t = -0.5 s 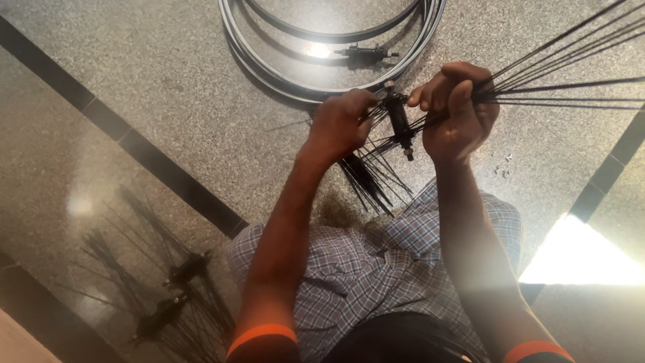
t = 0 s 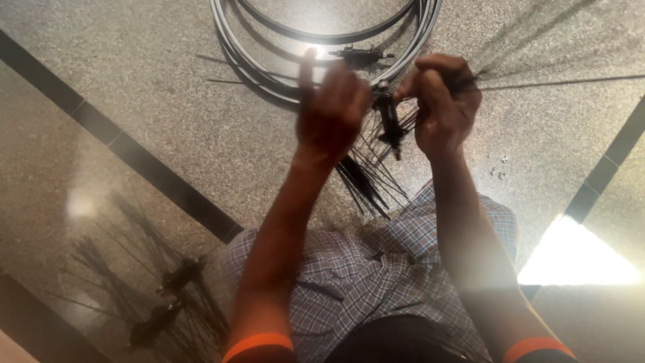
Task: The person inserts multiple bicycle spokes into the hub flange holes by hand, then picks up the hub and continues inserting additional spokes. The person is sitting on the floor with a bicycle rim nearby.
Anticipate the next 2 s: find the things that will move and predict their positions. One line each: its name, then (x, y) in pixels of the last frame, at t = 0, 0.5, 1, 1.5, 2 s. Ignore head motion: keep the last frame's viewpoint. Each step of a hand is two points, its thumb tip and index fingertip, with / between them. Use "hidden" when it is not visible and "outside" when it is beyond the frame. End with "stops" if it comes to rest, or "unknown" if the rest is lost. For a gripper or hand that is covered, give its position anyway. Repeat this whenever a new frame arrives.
black bicycle hub with spokes: (389, 119) (380, 131) (370, 131) (337, 100) (324, 136)
left hand: (361, 79)/(354, 98) (378, 85)/(377, 67) (377, 128)/(374, 60) (355, 86)/(352, 85) (329, 89)/(329, 67)
right hand: (435, 74)/(422, 66) (387, 92)/(375, 46) (416, 81)/(387, 64) (339, 107)/(339, 61) (351, 118)/(350, 121)

